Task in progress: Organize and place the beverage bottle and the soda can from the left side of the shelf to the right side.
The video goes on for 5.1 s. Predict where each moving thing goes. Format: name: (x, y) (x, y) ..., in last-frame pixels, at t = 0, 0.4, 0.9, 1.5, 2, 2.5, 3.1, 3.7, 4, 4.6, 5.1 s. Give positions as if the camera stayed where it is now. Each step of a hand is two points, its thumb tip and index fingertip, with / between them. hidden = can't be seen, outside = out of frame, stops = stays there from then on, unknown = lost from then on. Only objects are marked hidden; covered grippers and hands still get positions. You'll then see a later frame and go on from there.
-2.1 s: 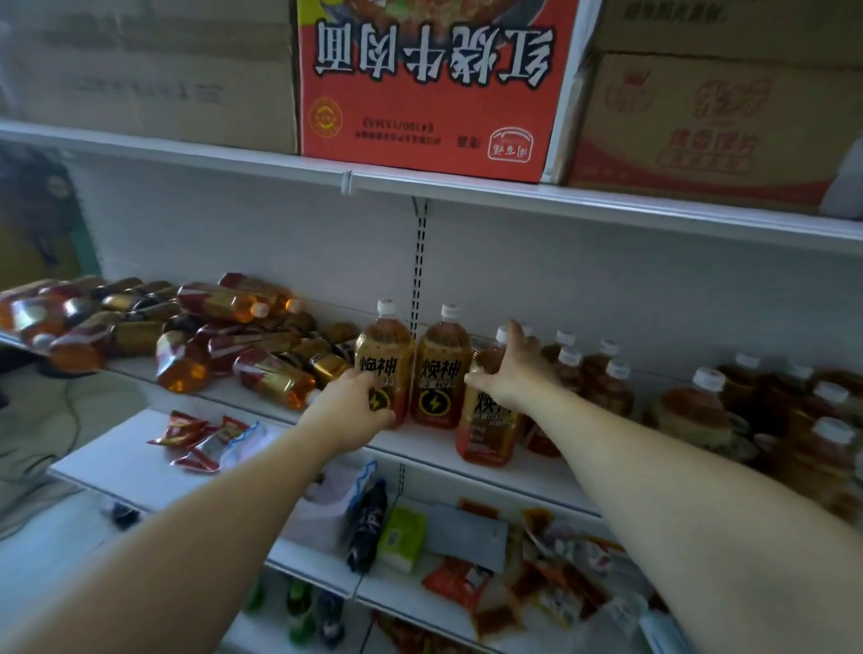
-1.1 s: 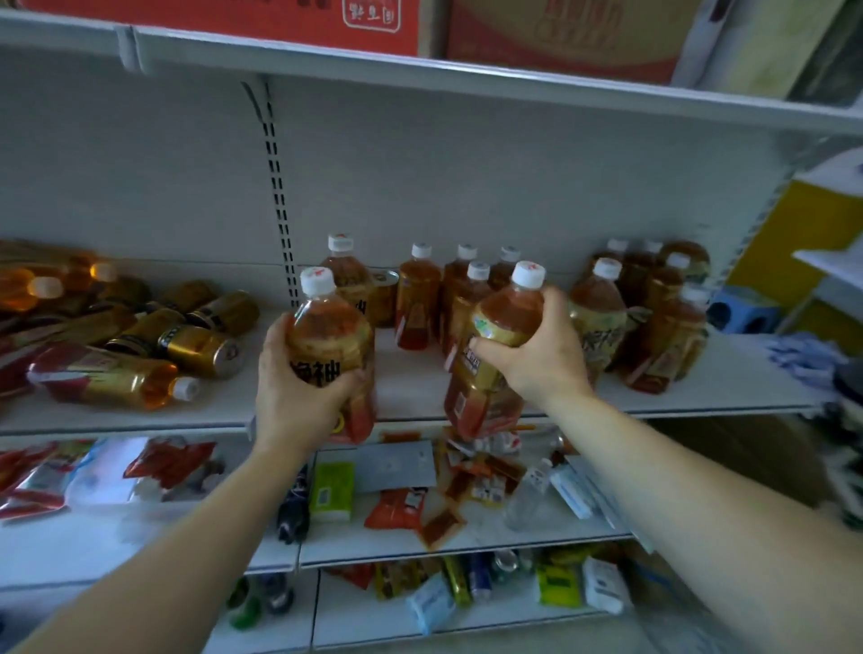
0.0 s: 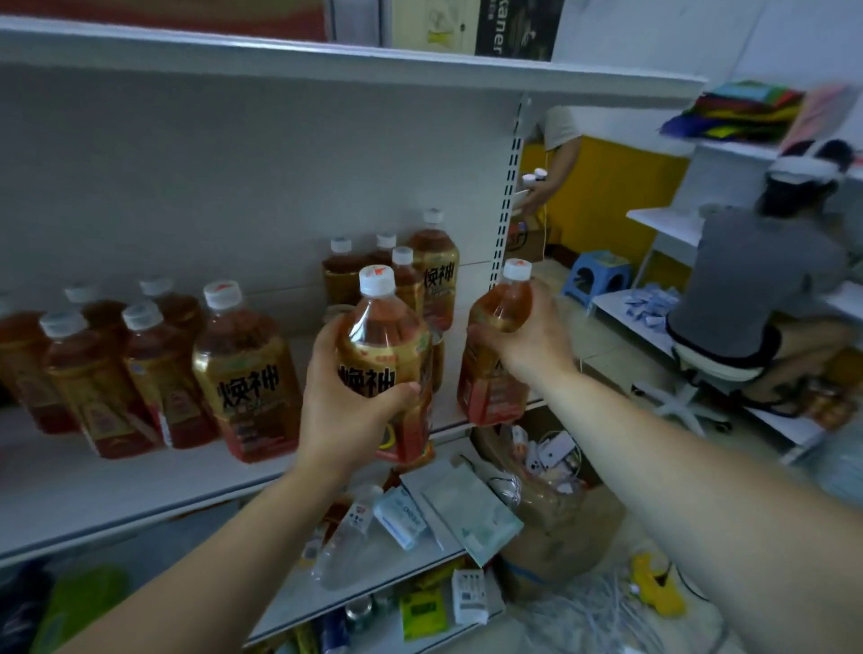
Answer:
large energy drink bottle: (386, 369) (497, 340) (520, 322) (489, 296) (462, 288) (459, 289) (459, 282) stops
large energy drink bottle: (499, 347) (510, 309) (522, 294) (500, 275) (483, 266) (478, 265) (488, 250) stops
large energy drink bottle: (248, 378) (248, 378) (248, 378) (248, 378) (248, 378) (248, 378) (248, 378) (252, 371) (249, 371) (180, 401) (198, 392)
small amber drink bottle: (384, 342) (384, 342) (384, 342) (384, 342) (384, 342) (384, 342) (384, 342) (384, 357) (375, 363) (277, 352) (271, 316)
left hand: (419, 386)/(347, 311) (497, 368)/(434, 307) (518, 352)/(466, 286) (496, 318)/(445, 260) (469, 307)/(420, 251) (468, 308)/(424, 251) (399, 341)/(372, 289) (290, 380)/(176, 341) (290, 373)/(190, 339) (227, 406)/(104, 372) (246, 420)/(133, 365)
right hand: (468, 322)/(509, 282) (485, 304)/(514, 256) (505, 290)/(531, 240) (486, 278)/(507, 225) (481, 271)/(493, 219) (475, 274)/(488, 223) (441, 269)/(457, 225) (357, 356)/(383, 269) (350, 365)/(366, 283) (256, 350)/(258, 279) (254, 312)/(258, 243)

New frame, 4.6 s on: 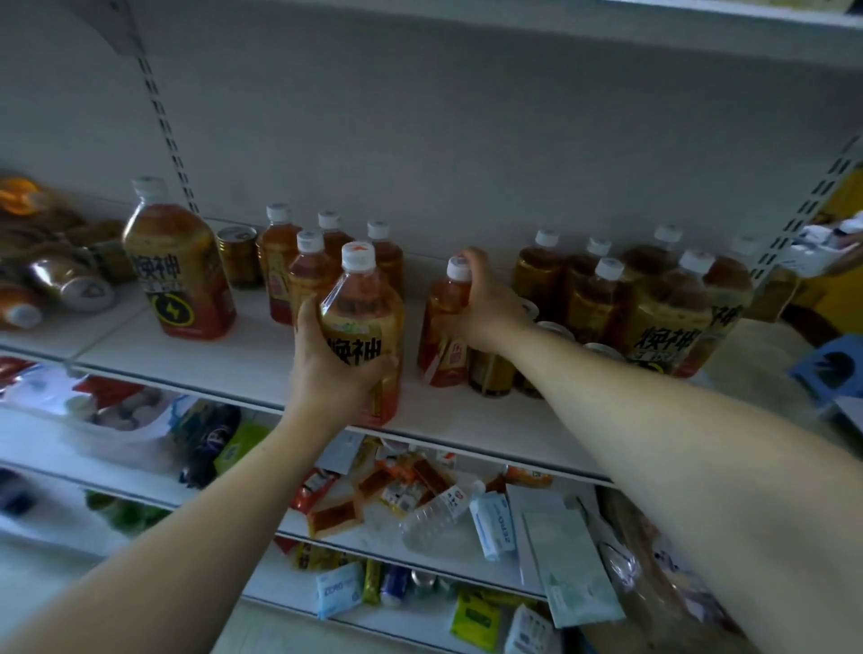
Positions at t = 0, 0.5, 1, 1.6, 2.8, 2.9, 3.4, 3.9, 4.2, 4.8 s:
large energy drink bottle: (361, 337) (377, 335) (493, 374) (678, 401) (753, 362) (752, 362) (730, 341) stops
small amber drink bottle: (448, 324) (453, 287) (461, 279) stops
gold soda can: (491, 369) (491, 369) (491, 369) (491, 369) (491, 369) (491, 369) (491, 369) (498, 359) (503, 353) (337, 380)
gold soda can: (601, 356) (601, 356) (601, 356) (601, 356) (601, 356) (601, 356) (601, 356) (601, 356) (591, 379) (431, 390)
left hand: (394, 358)/(320, 292) (404, 377)/(340, 294) (523, 423)/(458, 325) (718, 449)/(657, 349) (764, 389)/(762, 293) (779, 387)/(789, 300) (751, 359)/(775, 282) (615, 342)/(605, 280) (522, 388)/(503, 324) (346, 389)/(346, 347)
right hand: (432, 316)/(457, 250) (441, 279)/(467, 216) (582, 367)/(597, 339) (704, 500)/(727, 454) (697, 497)/(713, 438) (699, 498)/(712, 441) (703, 497)/(714, 443) (642, 404)/(653, 361) (558, 382)/(589, 348) (404, 396)/(446, 352)

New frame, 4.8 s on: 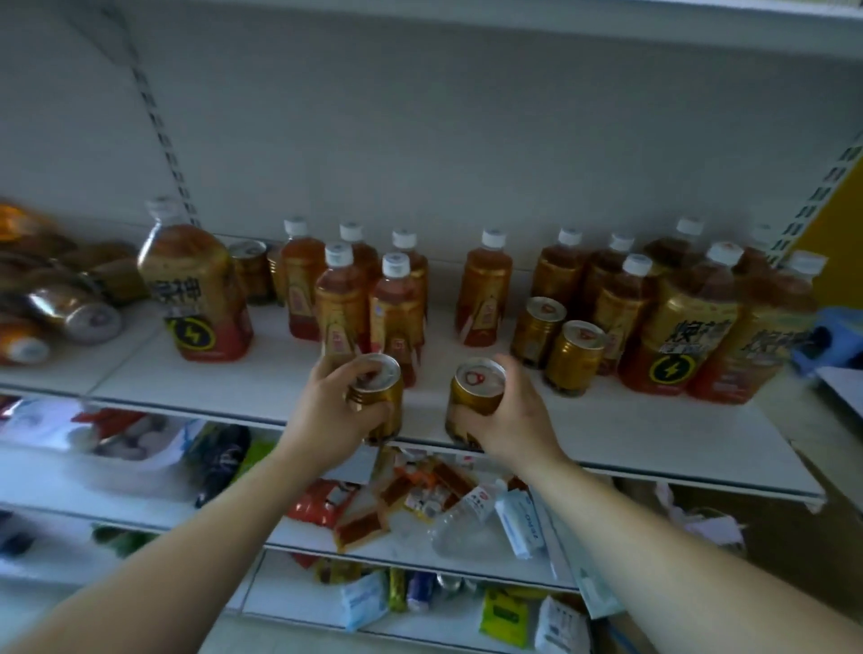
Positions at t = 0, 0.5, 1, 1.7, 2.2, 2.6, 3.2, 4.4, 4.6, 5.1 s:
large energy drink bottle: (194, 286) (194, 286) (194, 286) (194, 286) (194, 286) (173, 295) (351, 365) (493, 371) (549, 384) (692, 387)
small amber drink bottle: (396, 317) (396, 317) (396, 317) (396, 317) (396, 317) (396, 317) (396, 317) (414, 354) (430, 362) (557, 395)
gold soda can: (375, 396) (229, 370) (134, 352) (172, 307) (184, 296) stops
gold soda can: (476, 401) (321, 380) (244, 350) (260, 338) stops
left hand: (384, 405)/(381, 362) (239, 374)/(227, 333) (139, 358)/(135, 317) (163, 317)/(170, 273) (170, 306)/(174, 253) (138, 334)/(143, 264) (240, 409)/(240, 367) (427, 303)/(423, 280) (454, 342)/(453, 283) (582, 398)/(582, 299)
right hand: (446, 407)/(481, 359) (291, 392)/(327, 331) (212, 352)/(267, 302) (231, 341)/(290, 291) (171, 273)/(244, 227) (118, 230)/(151, 235) (336, 286)/(360, 296) (466, 332)/(501, 312) (523, 342)/(565, 324) (673, 345)/(709, 336)

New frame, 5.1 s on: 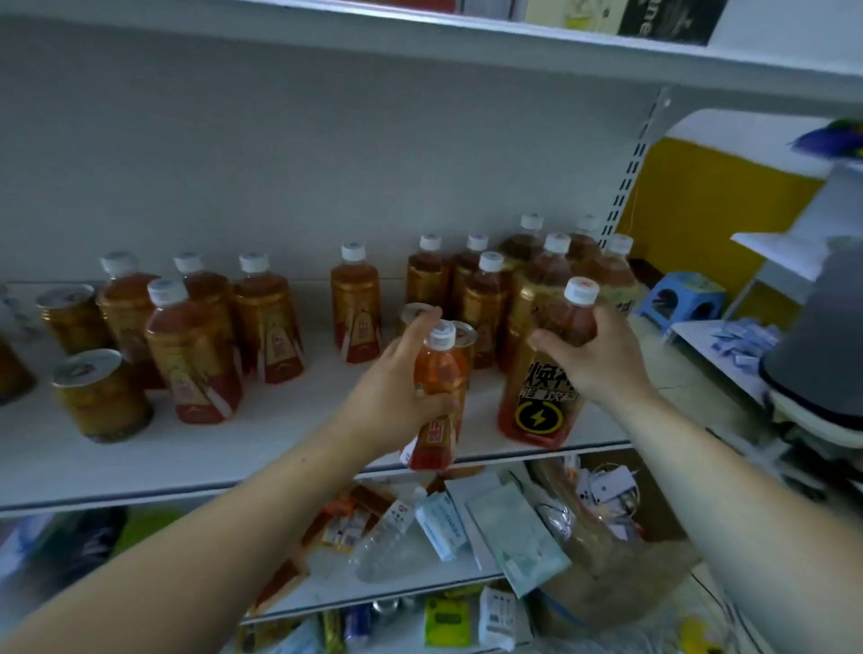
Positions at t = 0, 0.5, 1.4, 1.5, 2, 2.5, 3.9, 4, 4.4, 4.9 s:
large energy drink bottle: (552, 367) (577, 344) (582, 338) stops
small amber drink bottle: (437, 398) (504, 370) (510, 354) (501, 361) (502, 357) (513, 351) stops
gold soda can: (11, 373) (11, 373) (11, 373) (11, 373) (11, 373) (11, 373) (11, 373) (11, 373) (27, 343) (51, 339)
gold soda can: (102, 395) (102, 395) (102, 395) (102, 395) (102, 395) (102, 395) (102, 395) (102, 395) (102, 395) (86, 351)
gold soda can: (461, 344) (461, 344) (461, 344) (461, 344) (441, 379) (409, 412) (59, 432) (51, 433) (51, 417) (44, 411)
gold soda can: (415, 318) (415, 318) (415, 328) (415, 329) (414, 335) (345, 405) outside outside (17, 399) (14, 400)
left hand: (456, 397)/(440, 303) (519, 372)/(507, 288) (450, 358)/(438, 295) (453, 369)/(440, 301) (454, 384)/(439, 331) (360, 419)/(342, 352) (17, 435)/outside (21, 427)/outside (20, 420)/(16, 331) (16, 427)/(38, 327)
right hand: (530, 332)/(558, 319) (567, 313)/(578, 290) (507, 324)/(526, 254) (487, 334)/(499, 267) (498, 329)/(512, 272) (385, 438)/(411, 365) (24, 464)/(87, 374) (9, 466)/(82, 367) (11, 453)/(60, 360) (0, 439)/(65, 356)

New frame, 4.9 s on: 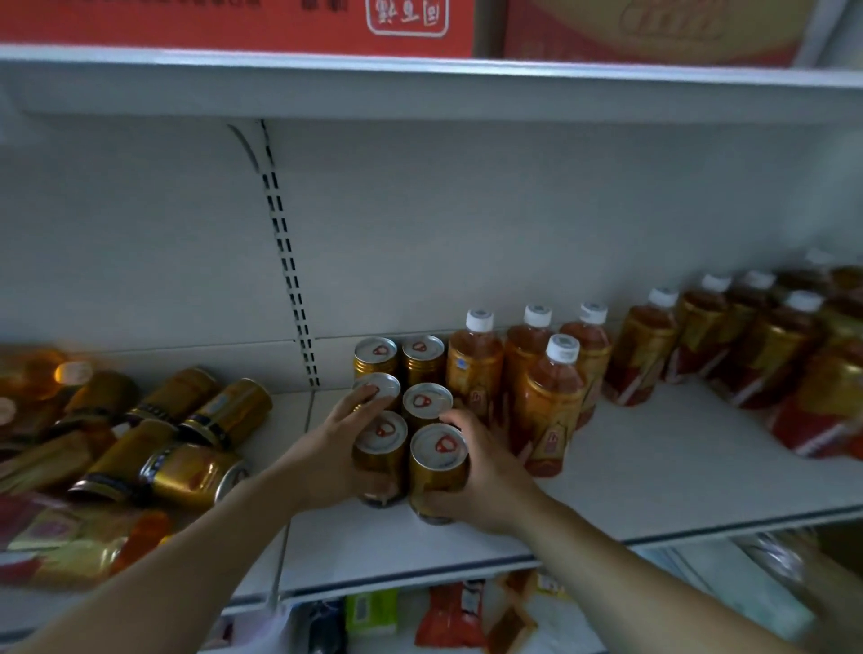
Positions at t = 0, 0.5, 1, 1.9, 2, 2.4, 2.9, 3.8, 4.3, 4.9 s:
small amber drink bottle: (547, 407) (547, 407) (547, 407) (547, 407) (539, 409) (631, 439) (643, 437) (725, 380) (734, 380) (714, 354)
small amber drink bottle: (473, 367) (473, 367) (473, 367) (473, 367) (473, 367) (481, 375) (552, 431) (682, 389) (663, 375) (667, 362)
gold soda can: (440, 471) (434, 462) (382, 494) (377, 500) stops
gold soda can: (380, 457) (381, 444) stops
left hand: (390, 486)/(385, 384) (395, 466)/(366, 370) (371, 547)/(332, 429) (390, 429)/(363, 357) (424, 405)/(401, 339) (511, 367)/(473, 331) (577, 438)/(548, 385) (681, 408)/(648, 333) (670, 406)/(639, 354) (673, 387)/(628, 335)
right hand: (413, 501)/(434, 413) (408, 487)/(432, 402) (363, 539)/(377, 435) (504, 366)/(526, 313) (518, 379)/(550, 323) (613, 407)/(646, 335) (635, 416)/(651, 389) (725, 370)/(748, 318) (729, 393)/(765, 323) (717, 368)/(742, 314)

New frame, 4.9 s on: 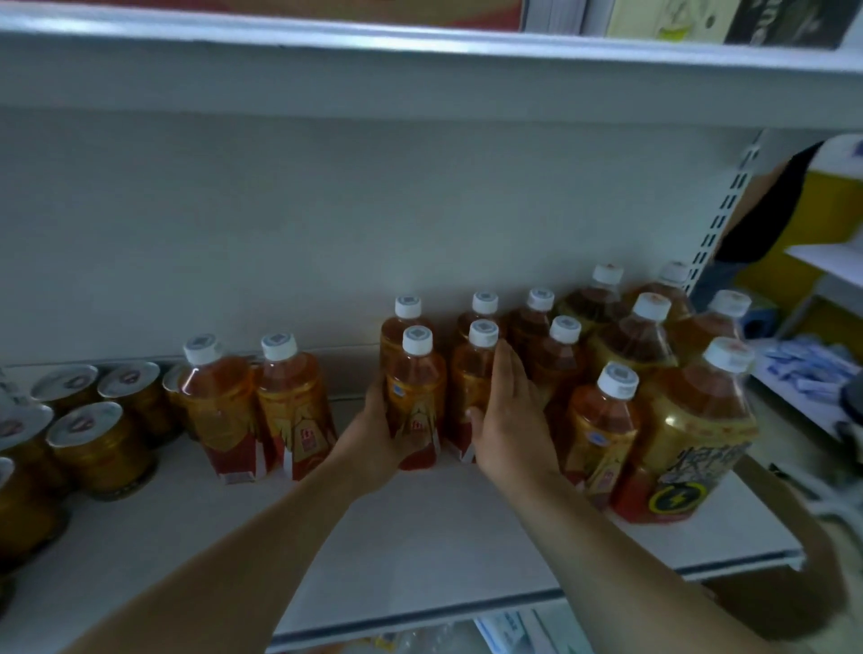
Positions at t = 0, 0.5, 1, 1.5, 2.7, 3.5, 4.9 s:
small amber drink bottle: (417, 398) (424, 397) (414, 378) stops
small amber drink bottle: (224, 410) (224, 410) (224, 410) (234, 422) (355, 360) (354, 332) (354, 332)
small amber drink bottle: (295, 406) (295, 406) (295, 406) (304, 420) (392, 442) (357, 402) (363, 399)
left hand: (426, 428)/(390, 363) (436, 436)/(397, 360) (213, 425)/(154, 342) (246, 420)/(213, 369) (348, 392)/(315, 308) (291, 510)/(285, 454) (388, 436)/(367, 368)
right hand: (471, 407)/(500, 343) (475, 402)/(513, 338) (289, 381)/(309, 300) (287, 414)/(294, 352) (371, 475)/(417, 389) (336, 425)/(389, 347) (447, 397)/(494, 322)

